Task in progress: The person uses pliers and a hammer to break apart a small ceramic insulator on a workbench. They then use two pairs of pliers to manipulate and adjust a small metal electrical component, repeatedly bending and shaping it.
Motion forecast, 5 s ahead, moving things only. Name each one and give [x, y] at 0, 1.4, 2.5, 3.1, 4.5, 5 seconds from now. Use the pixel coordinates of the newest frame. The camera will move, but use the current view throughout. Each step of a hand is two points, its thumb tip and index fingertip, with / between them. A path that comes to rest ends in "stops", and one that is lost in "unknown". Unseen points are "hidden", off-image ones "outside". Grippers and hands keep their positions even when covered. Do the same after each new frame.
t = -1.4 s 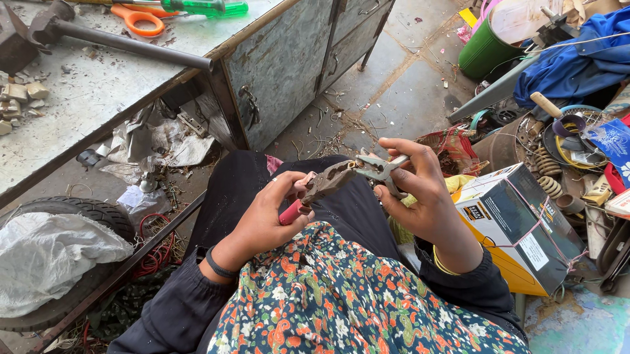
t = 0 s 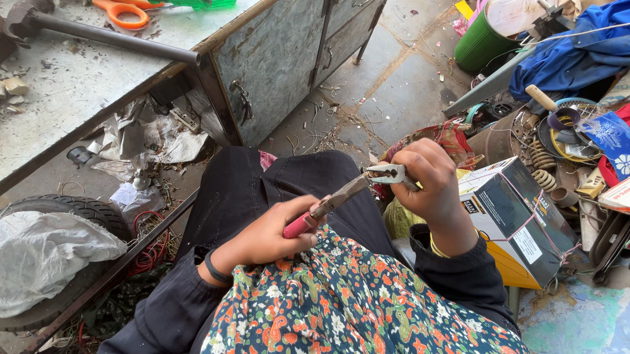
red-handled combination pliers: [330, 203] [312, 177] [305, 161] [303, 163] [302, 155] [302, 156]
grey needle-nose pliers: [399, 175] [375, 171] [361, 166] [379, 167] [395, 141] [399, 132]
small brass electrical contact: [367, 175] [351, 162] [338, 139] [336, 137] [329, 118] [327, 119]
left hand: [312, 240]/[324, 216] [290, 197]/[282, 169] [287, 192]/[276, 164] [291, 199]/[284, 167] [301, 200]/[293, 172] [299, 199]/[290, 170]
right hand: [385, 166]/[397, 162] [361, 177]/[373, 176] [385, 184]/[368, 157] [380, 190]/[386, 157] [391, 160]/[387, 157] [411, 142]/[383, 125]

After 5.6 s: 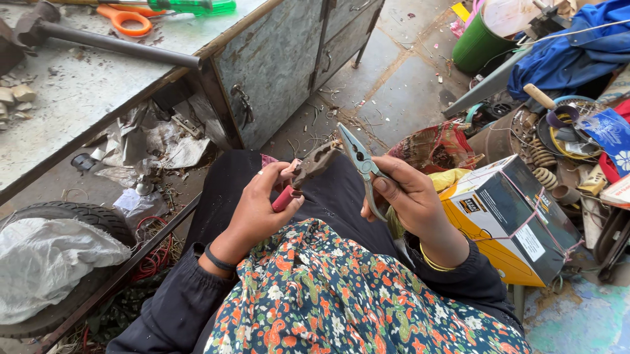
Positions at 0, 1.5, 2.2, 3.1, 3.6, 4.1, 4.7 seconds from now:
red-handled combination pliers: [308, 167] [302, 184] [300, 179] [310, 163] [313, 165] [326, 195] [328, 197]
grey needle-nose pliers: [366, 168] [356, 195] [353, 194] [364, 163] [365, 155] [378, 163] [375, 170]
small brass electrical contact: [336, 144] [342, 178] [334, 176] [350, 149] [349, 147] [366, 164] [368, 171]
left hand: [299, 199]/[293, 167] [284, 193]/[279, 167] [276, 183]/[271, 162] [269, 177]/[260, 153] [287, 192]/[275, 166] [310, 238]/[315, 219] [309, 240]/[317, 219]
right hand: [383, 182]/[366, 164] [381, 201]/[356, 193] [374, 198]/[345, 203] [363, 182]/[354, 162] [358, 161]/[361, 148] [369, 162]/[371, 152] [369, 166]/[363, 141]

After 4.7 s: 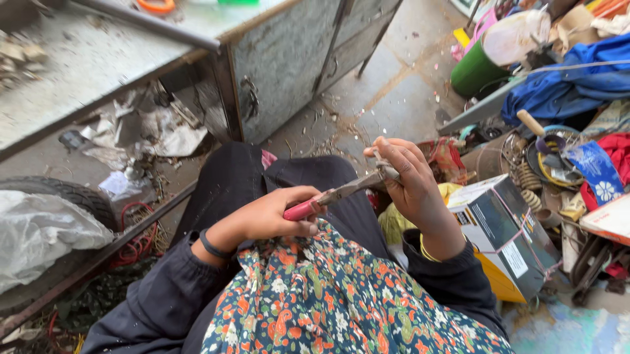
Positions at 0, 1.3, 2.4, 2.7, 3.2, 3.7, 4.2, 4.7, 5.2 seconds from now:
red-handled combination pliers: [337, 194] [338, 167] [334, 175] [334, 169] [344, 228] [349, 201] [350, 189] stops
grey needle-nose pliers: [388, 171] [393, 152] [389, 159] [387, 156] [399, 213] [411, 177] [437, 172] [442, 191] [434, 173]
small brass electrical contact: [380, 171] [381, 152] [377, 156] [375, 154] [389, 215] [394, 181] [395, 178] [396, 183] [394, 172]
left hand: [315, 234]/[323, 215] [307, 196]/[302, 165] [308, 201]/[300, 170] [303, 197]/[294, 165] [315, 268]/[319, 253] [326, 238]/[334, 206] [322, 212]/[315, 177] [320, 212]/[314, 178] [319, 218]/[319, 185]
right hand: [381, 167]/[381, 141] [389, 164]/[390, 135] [378, 173]/[387, 132] [380, 169]/[385, 138] [385, 188]/[392, 175] [399, 166]/[404, 147] [410, 186]/[409, 177] [402, 191]/[410, 179] [401, 181]/[402, 168]

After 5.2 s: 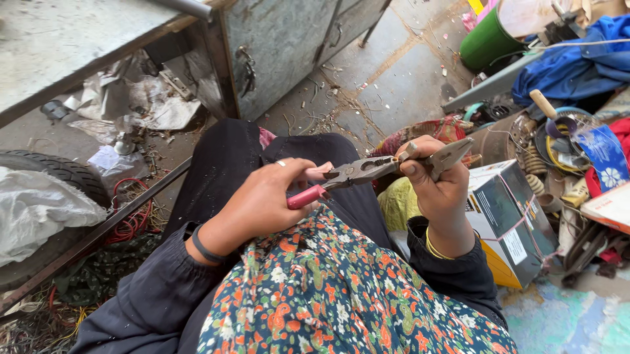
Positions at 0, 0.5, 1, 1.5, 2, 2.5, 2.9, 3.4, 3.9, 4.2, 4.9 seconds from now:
red-handled combination pliers: [350, 173] [275, 127] [156, 20] [135, 24] [132, 30] [103, 37] [53, 18] [64, 25] [55, 28] outside outside
grey needle-nose pliers: [443, 159] [364, 19] outside outside outside outside outside outside outside outside outside
small brass electrical contact: [400, 157] [314, 53] outside outside hidden hidden hidden outside outside hidden hidden
left hand: [317, 204]/[318, 169] [232, 172]/[268, 209] [176, 86]/[222, 92] [160, 77]/[194, 82] [156, 82]/[188, 89] [118, 84]/[161, 88] [80, 80]/[131, 82] [106, 94]/[143, 80] [111, 109]/[138, 55] [66, 125]/[76, 46] [76, 133]/[53, 47]
right hand: [407, 167]/[408, 153] [328, 55]/[332, 54] outside outside outside outside [136, 8]/outside outside outside outside outside

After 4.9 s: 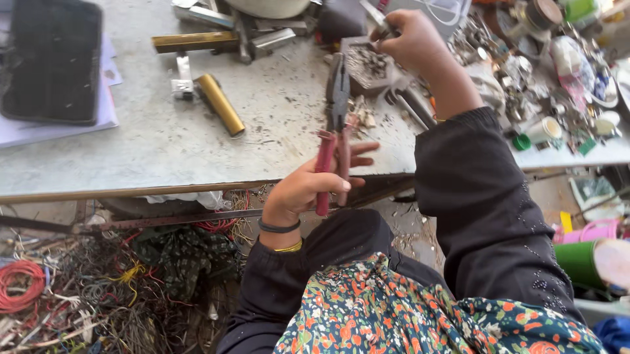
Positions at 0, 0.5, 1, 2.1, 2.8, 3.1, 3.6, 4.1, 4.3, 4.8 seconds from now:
red-handled combination pliers: [337, 108] [338, 108] [369, 121] [475, 309] [493, 341] [496, 344] [482, 341] [472, 298] [478, 280] [474, 259]
grey needle-nose pliers: [382, 22] [394, 14] [470, 97] outside outside outside outside [558, 351] [459, 313] [456, 306]
small metal terminal with square ends: hidden hidden hidden [554, 340] [546, 351] outside [535, 348] [515, 286] [522, 268] [518, 253]
left hand: [339, 189]/[357, 126] [344, 190]/[349, 118] [359, 200]/[376, 131] [453, 337]/[457, 326] outside/[480, 350] outside/[483, 353] outside [465, 327]/[472, 310] [473, 299]/[480, 280] [463, 274]/[471, 257]
right hand: [376, 48]/[374, 36] [374, 27]/[375, 23] [465, 92]/[459, 91] [552, 350]/[570, 346] outside outside outside [555, 344]/[535, 329] [448, 316]/[441, 306] [457, 326]/[443, 290]

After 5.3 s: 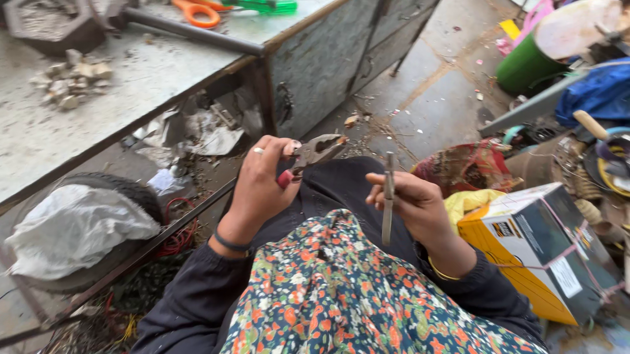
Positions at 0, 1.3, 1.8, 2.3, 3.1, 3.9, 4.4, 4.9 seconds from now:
red-handled combination pliers: [307, 155] [330, 170] [330, 173] [336, 172] [348, 198] [348, 216] [348, 189] [336, 208]
grey needle-nose pliers: [389, 187] [379, 188] [381, 189] [387, 182] [400, 196] [400, 211] [397, 191] [386, 204]
small metal terminal with square ends: [348, 128] [378, 158] [380, 161] [385, 158] [397, 180] [399, 199] [387, 167] [375, 188]
left hand: [290, 173]/[292, 147] [314, 176]/[313, 152] [313, 174]/[314, 152] [310, 187]/[316, 153] [337, 213]/[341, 193] [332, 247]/[329, 236] [334, 207]/[338, 185] [315, 219]/[328, 203]
right hand: [383, 197]/[372, 179] [380, 204]/[379, 191] [369, 222]/[373, 197] [383, 202]/[391, 191] [397, 201]/[405, 190] [406, 212]/[416, 195] [381, 218]/[400, 189] [387, 214]/[391, 199]

